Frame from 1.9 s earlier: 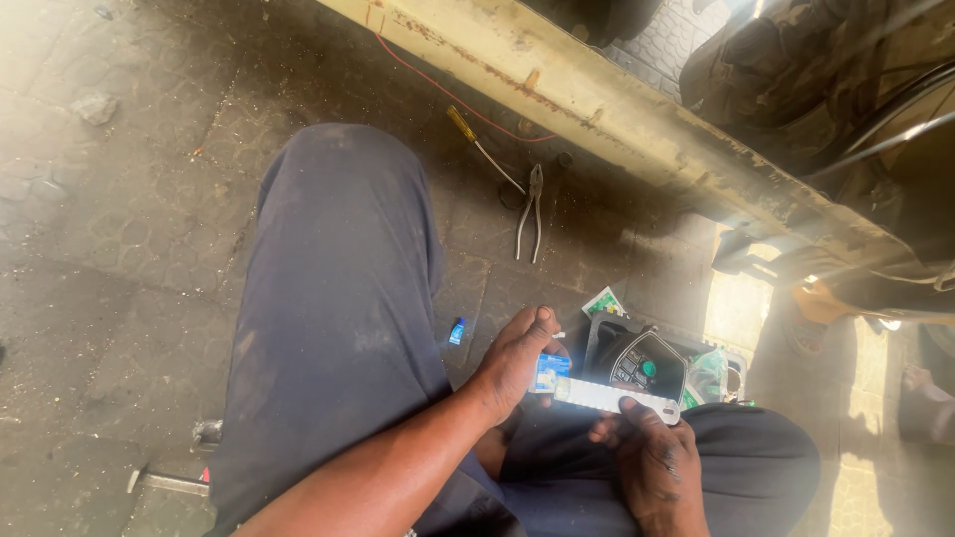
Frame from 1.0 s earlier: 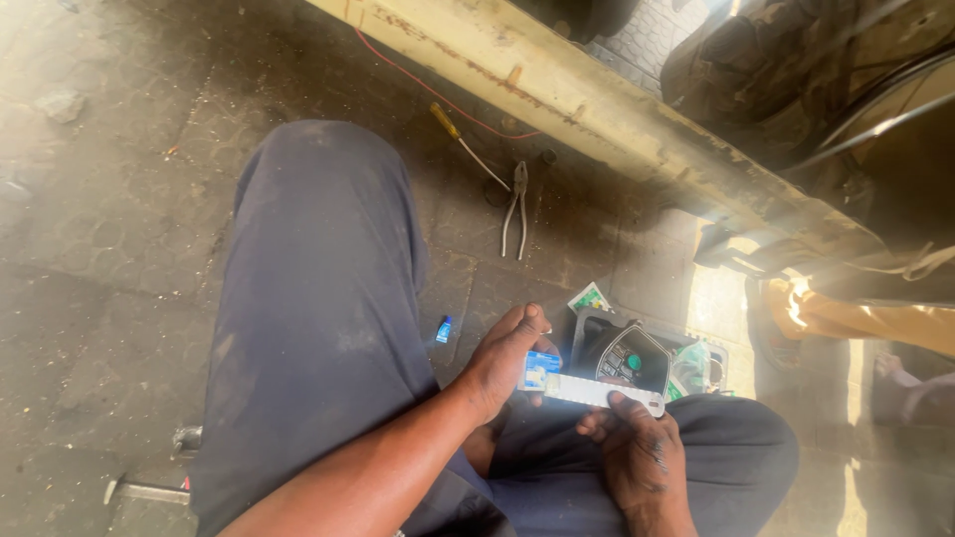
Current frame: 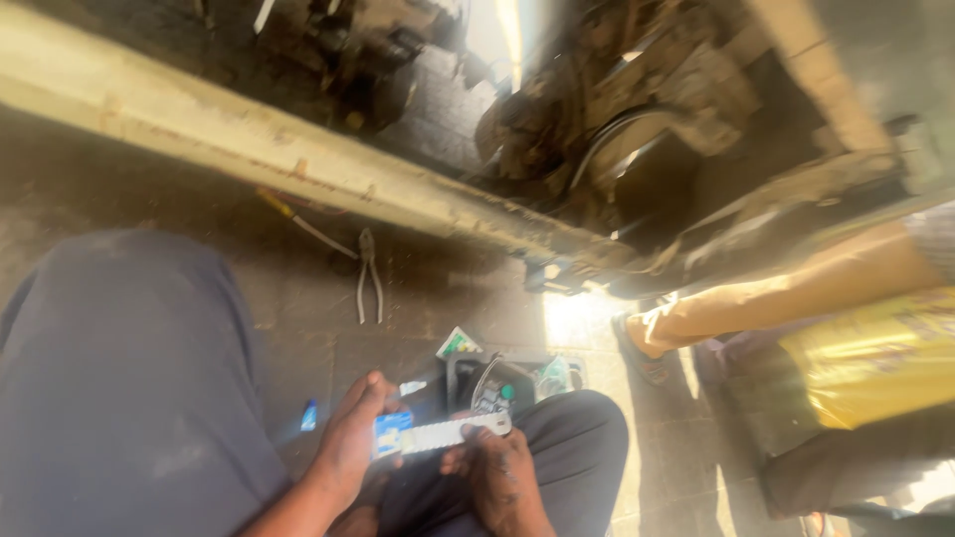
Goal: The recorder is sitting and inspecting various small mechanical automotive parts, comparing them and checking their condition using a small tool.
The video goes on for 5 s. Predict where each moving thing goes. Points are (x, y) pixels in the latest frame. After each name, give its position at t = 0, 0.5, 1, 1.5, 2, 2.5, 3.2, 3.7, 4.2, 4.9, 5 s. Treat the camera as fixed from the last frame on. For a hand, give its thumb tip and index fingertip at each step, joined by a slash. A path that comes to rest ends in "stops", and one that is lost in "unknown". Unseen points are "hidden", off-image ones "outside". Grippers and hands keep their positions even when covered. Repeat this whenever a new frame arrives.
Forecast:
small blue box: (392, 433) (383, 424) (391, 421) (399, 431) (403, 432) (406, 427) (414, 431) stops
serrated metal blade: (454, 433) (443, 427) (452, 422) (464, 432) (464, 440) (443, 469) (445, 453) (423, 458) (426, 457) (464, 483) (462, 482)
left hand: (373, 376)/(398, 392) (363, 368)/(382, 382) (369, 370)/(390, 379) (370, 377)/(396, 391) (373, 377)/(401, 391) (374, 369)/(405, 385) (389, 358)/(417, 387) stops
right hand: (471, 426)/(460, 424) (463, 421)/(449, 417) (471, 419)/(457, 416) (485, 427)/(473, 425) (480, 435)/(470, 436) (443, 478)/(437, 447) (453, 485)/(459, 459) (444, 489)/(437, 470) (446, 491)/(441, 471) (464, 486)/(472, 467) (463, 486)/(472, 468)

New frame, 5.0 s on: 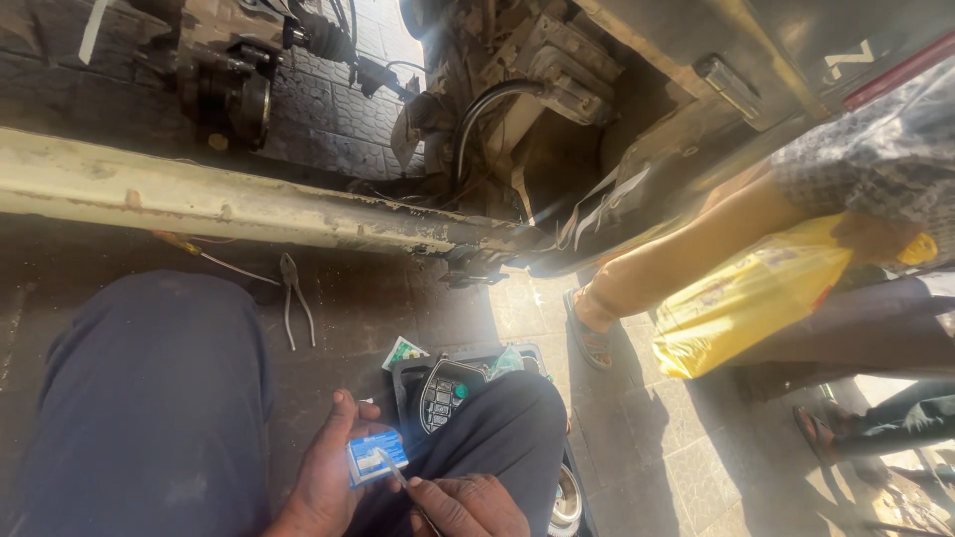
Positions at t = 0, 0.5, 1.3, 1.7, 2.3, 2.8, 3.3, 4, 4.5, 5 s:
small blue box: (376, 456) (377, 455) (387, 448) (393, 453) (394, 461) (396, 453) (393, 452) (385, 446) stops
serrated metal blade: (412, 497) (407, 499) (443, 488) (481, 446) (475, 448) (441, 490) (421, 496) (435, 489) (418, 497) (416, 506)
left hand: (336, 388)/(377, 412) (335, 387)/(377, 411) (340, 387)/(385, 401) (345, 391)/(393, 405) (349, 397)/(397, 410) (351, 397)/(397, 414) (343, 398)/(389, 413) (340, 396)/(375, 414) stops
right hand: (415, 501)/(418, 481) (411, 507)/(414, 486) (444, 494)/(439, 465) (491, 445)/(482, 433) (487, 442)/(476, 435) (449, 492)/(439, 463) (436, 499)/(418, 468) (428, 486)/(410, 456) (431, 493)/(410, 458) (438, 502)/(417, 465)

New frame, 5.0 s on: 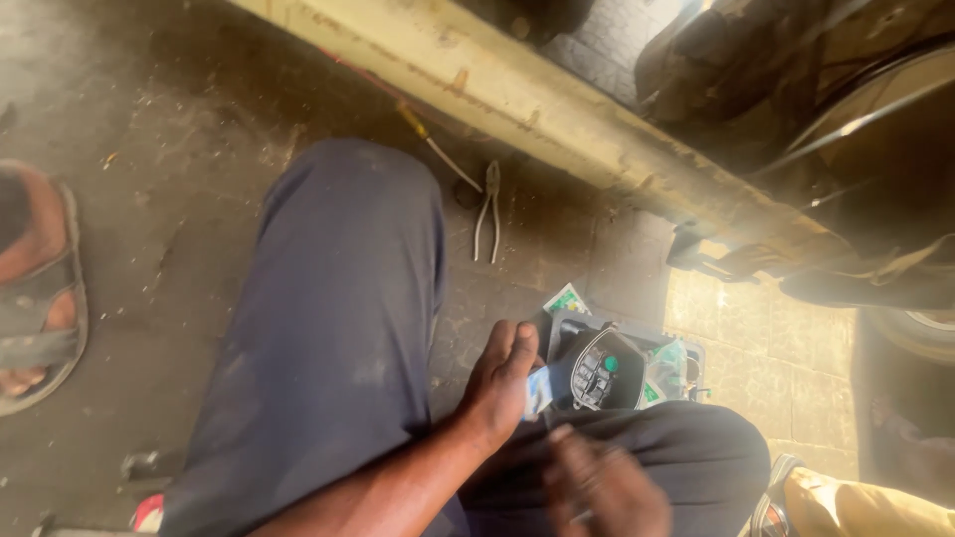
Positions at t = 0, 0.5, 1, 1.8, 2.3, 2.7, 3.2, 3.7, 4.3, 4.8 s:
serrated metal blade: (563, 461) (542, 449) (541, 454) (611, 454) (613, 443) (532, 453) (623, 430) (611, 420) (571, 464) (557, 456)
right hand: (582, 467)/(581, 425) (567, 474)/(562, 440) (566, 469)/(565, 434) (582, 459)/(587, 419) (588, 456)/(587, 416) (544, 472)/(550, 430) (637, 440)/(633, 415) (632, 425)/(614, 411) (579, 474)/(585, 437) (564, 479)/(570, 436)

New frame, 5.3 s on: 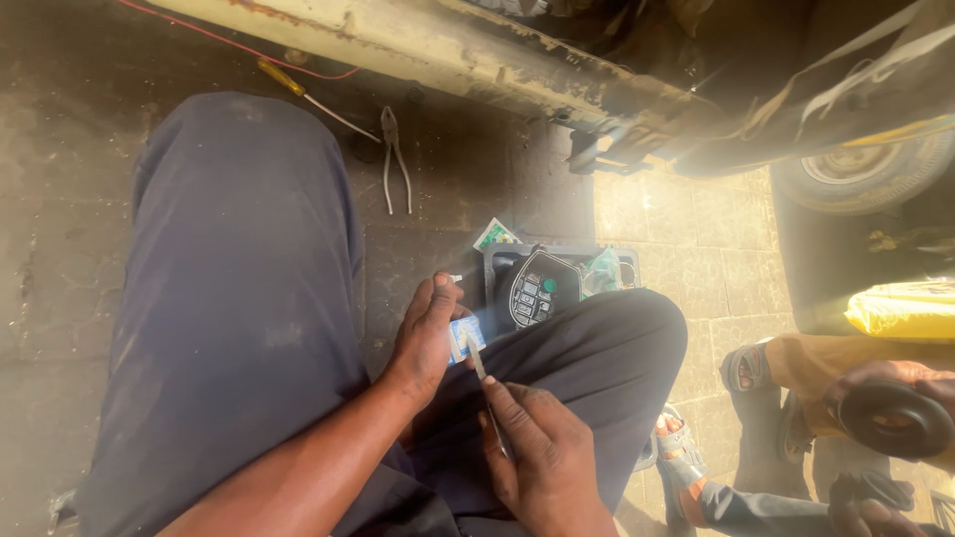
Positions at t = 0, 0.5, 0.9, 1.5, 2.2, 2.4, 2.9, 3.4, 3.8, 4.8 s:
serrated metal blade: (488, 394) (505, 391) (510, 389) (508, 393) (516, 398) (517, 401) (517, 399) (521, 400) stops
right hand: (499, 412)/(498, 373) (513, 402)/(513, 369) (510, 402)/(514, 369) (506, 408)/(514, 379) (512, 404)/(517, 374) (512, 405)/(517, 373) (513, 405)/(517, 375) (517, 404)/(520, 377) stops

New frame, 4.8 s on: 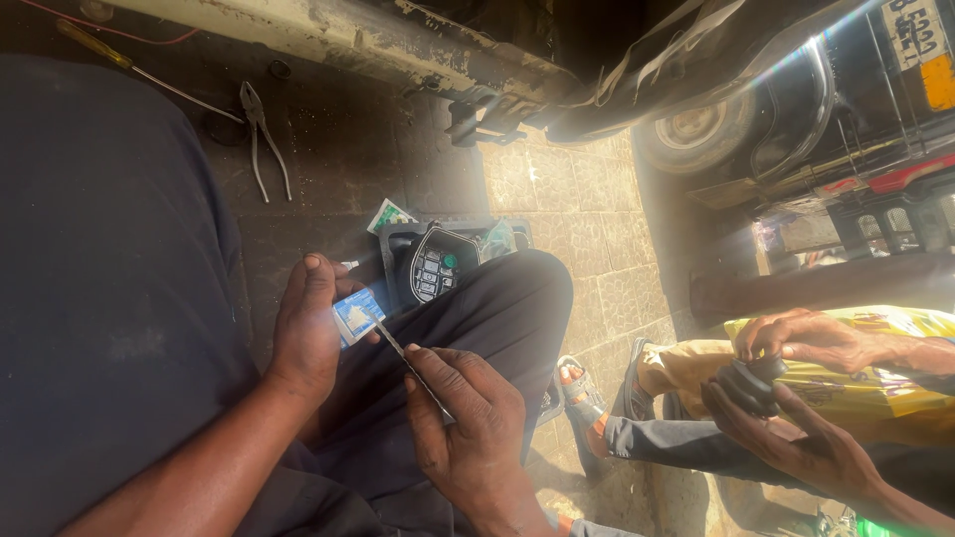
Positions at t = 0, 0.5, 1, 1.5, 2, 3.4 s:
small blue box: (358, 315) (357, 315) (358, 315) (359, 315) (357, 309) (345, 299)
serrated metal blade: (413, 370) (415, 370) (415, 373) (421, 372) (440, 365) (393, 370)
left hand: (308, 256)/(347, 268) (305, 256)/(345, 267) (306, 256)/(346, 269) (304, 254)/(343, 266) (299, 251)/(351, 278) (267, 257)/(330, 275)
right hand: (411, 376)/(411, 346) (413, 376)/(413, 347) (414, 376)/(415, 350) (421, 377)/(422, 351) (445, 378)/(447, 352) (419, 398)/(416, 373)

